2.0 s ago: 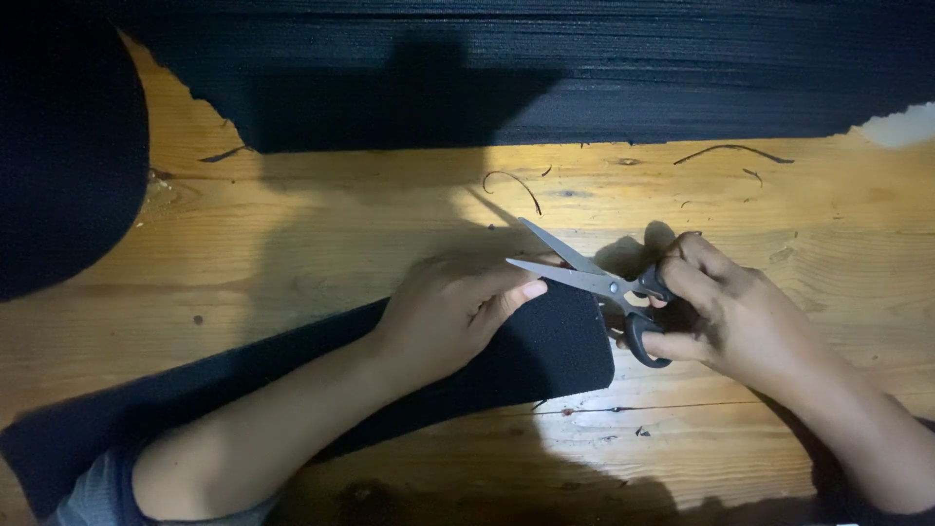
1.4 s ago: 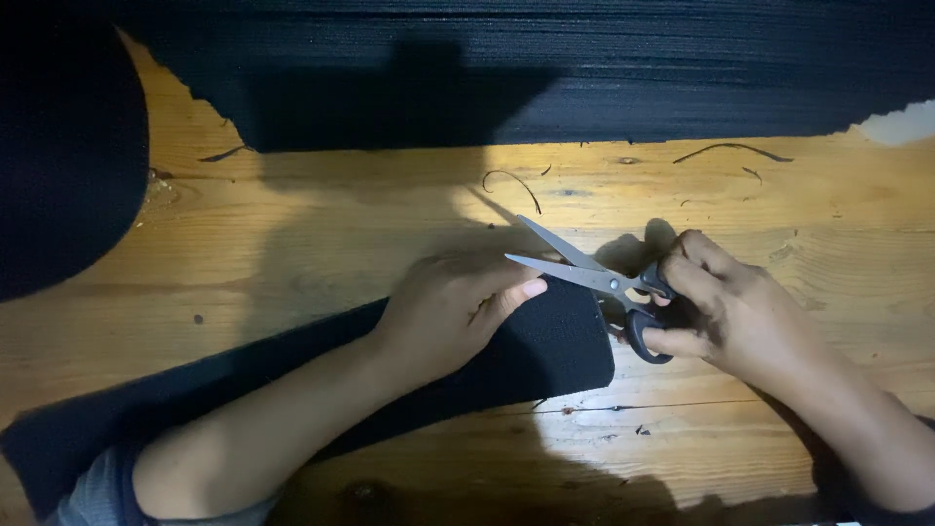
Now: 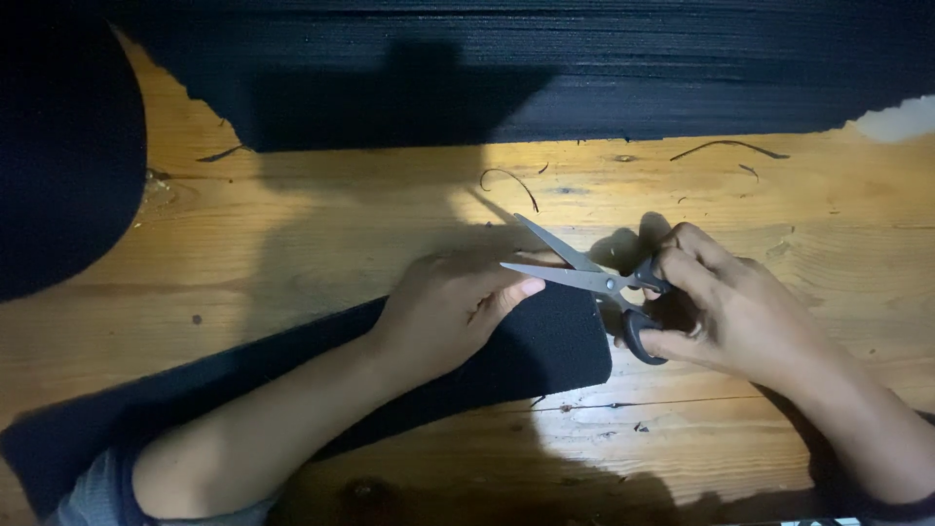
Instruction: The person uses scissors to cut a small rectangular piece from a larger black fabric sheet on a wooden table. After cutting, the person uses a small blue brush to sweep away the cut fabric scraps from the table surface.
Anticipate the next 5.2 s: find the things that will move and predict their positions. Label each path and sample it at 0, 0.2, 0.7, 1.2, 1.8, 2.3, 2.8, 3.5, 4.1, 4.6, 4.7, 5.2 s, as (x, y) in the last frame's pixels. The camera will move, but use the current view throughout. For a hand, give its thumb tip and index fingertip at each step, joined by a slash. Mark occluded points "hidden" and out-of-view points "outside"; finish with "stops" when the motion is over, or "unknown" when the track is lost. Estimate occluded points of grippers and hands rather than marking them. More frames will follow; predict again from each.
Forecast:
black-handled scissors: (608, 283) (606, 283) (656, 260) (671, 243) (664, 239) (659, 228) (671, 236) (626, 277) (614, 284) (611, 276) stops
left hand: (528, 286)/(556, 263) (529, 286)/(555, 263) (536, 277)/(531, 271) (546, 277)/(539, 252) (549, 274)/(539, 247) (548, 273)/(544, 247) (547, 280)/(536, 252) (531, 285)/(539, 257) (532, 288)/(547, 267) (531, 288)/(535, 277) (533, 287)/(544, 271) (525, 288)/(537, 283)
right hand: (645, 340)/(668, 293) (644, 341)/(662, 285) (639, 318)/(663, 298) (635, 297)/(652, 277) (633, 293)/(648, 281) (623, 288)/(639, 276) (631, 294)/(651, 274) (644, 361)/(670, 302) (650, 345)/(666, 296) (654, 335)/(664, 284) (653, 335)/(667, 286) (655, 335)/(670, 276)

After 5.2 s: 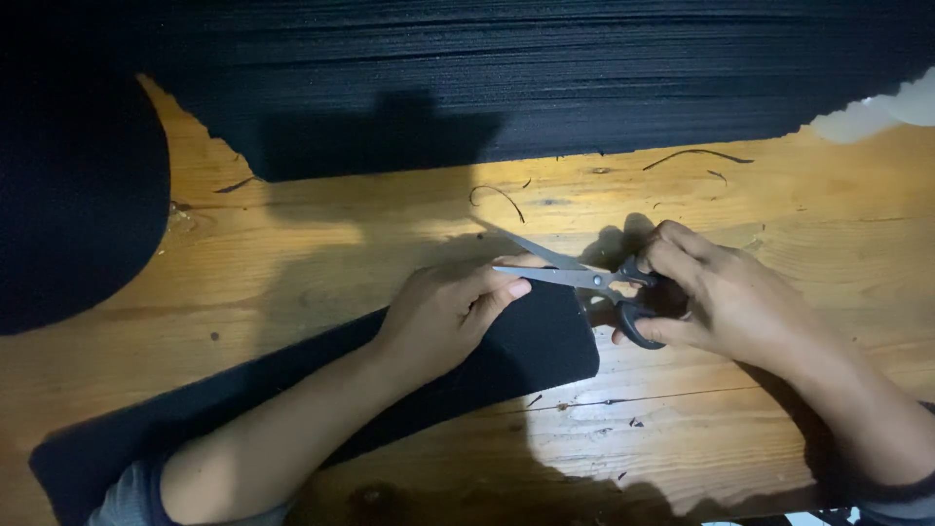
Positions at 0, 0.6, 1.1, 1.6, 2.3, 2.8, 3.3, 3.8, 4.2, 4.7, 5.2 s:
black-handled scissors: (598, 281) (594, 283) (592, 282) (593, 280) (590, 282) (592, 281) (588, 279) (643, 236) (610, 234) (669, 222) (689, 224)
long black fabric piece: (329, 386) (329, 388) (329, 388) (330, 388) (330, 387) (329, 388) (329, 387) (330, 391) (323, 402) (314, 425) (306, 423)
left hand: (513, 291)/(525, 286) (513, 288)/(523, 289) (513, 290)/(507, 303) (516, 291)/(514, 282) (519, 289)/(528, 273) (518, 291)/(502, 302) (521, 288)/(489, 307) (520, 287)/(529, 261) (530, 282)/(529, 256) (520, 297)/(518, 279) (520, 292)/(522, 284)
right hand: (643, 333)/(653, 277) (635, 335)/(655, 282) (636, 334)/(656, 282) (636, 332)/(657, 282) (632, 337)/(648, 276) (632, 332)/(651, 278) (625, 336)/(647, 273) (628, 294)/(645, 268) (629, 280)/(648, 245) (705, 260)/(732, 236) (735, 260)/(757, 254)

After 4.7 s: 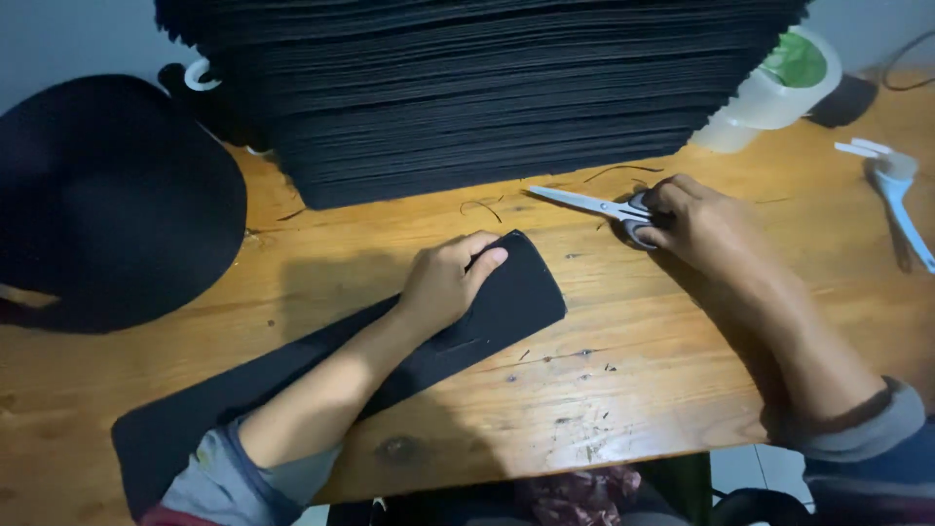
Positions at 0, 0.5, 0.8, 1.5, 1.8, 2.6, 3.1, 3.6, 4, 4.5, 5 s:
black-handled scissors: (609, 209) (617, 200) (626, 194) (619, 182) (613, 186) (752, 195) (808, 165) (833, 72) (817, 43) (800, 61) (796, 67)
long black fabric piece: (351, 362) (344, 360) (353, 350) (349, 348) (350, 360) (351, 364) (372, 336) (379, 326) (381, 329) (379, 327) (362, 345)
small blue brush: (900, 207) (900, 207) (900, 207) (900, 207) (900, 207) (900, 207) (900, 207) (900, 207) (900, 207) (900, 207) (889, 184)
left hand: (500, 251)/(500, 248) (500, 246)/(503, 250) (495, 247)/(499, 249) (447, 194)/(420, 221) (420, 179)/(431, 185) (414, 178)/(417, 189) (428, 184)/(424, 204) (431, 189)/(434, 198) (435, 188)/(446, 191) (442, 187)/(442, 204) (433, 187)/(436, 195)
right hand: (641, 232)/(656, 212) (658, 224)/(673, 218) (667, 230)/(678, 213) (651, 217)/(670, 202) (655, 218)/(669, 199) (786, 224)/(800, 199) (835, 207)/(859, 196) (844, 109)/(870, 102) (815, 98)/(837, 90) (825, 77)/(825, 72) (866, 188)/(885, 208)

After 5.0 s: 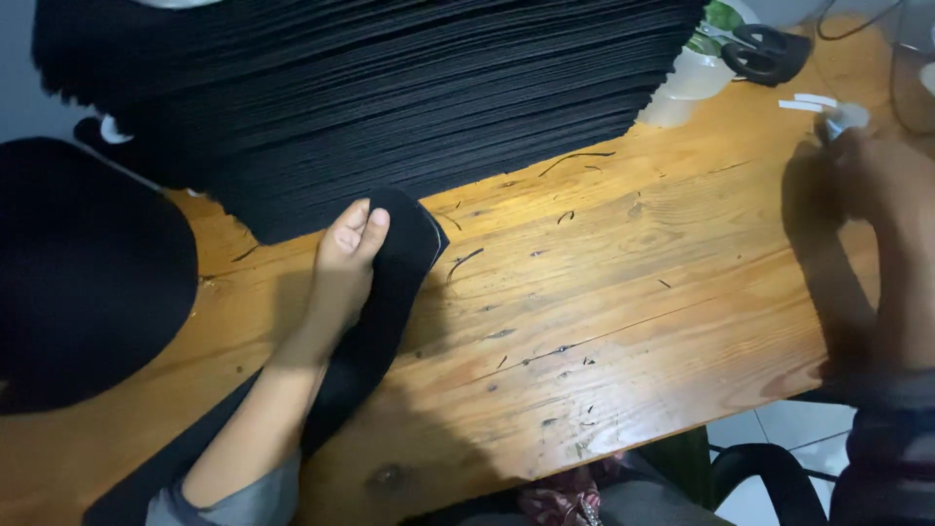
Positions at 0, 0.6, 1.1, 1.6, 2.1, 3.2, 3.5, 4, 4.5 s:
small blue brush: (839, 134) (643, 158) (605, 166) (484, 208) (493, 207) (565, 243) (599, 260) (617, 389) (631, 317)
long black fabric scrap: (576, 155) (576, 155) (583, 218) (607, 398) (607, 398) (607, 398) (607, 398) hidden hidden
left hand: (384, 212)/(389, 219) (378, 208)/(394, 201) (373, 201)/(387, 197) (367, 200)/(382, 196) (368, 203)/(381, 198) (379, 209)/(393, 206) stops
right hand: (818, 141)/(839, 157) (667, 172)/(655, 158) (629, 179)/(611, 157) (508, 212)/(493, 193) (510, 207)/(500, 192) (592, 246)/(571, 227) (625, 264)/(610, 248) (640, 364)/(601, 373) (674, 308)/(641, 305)

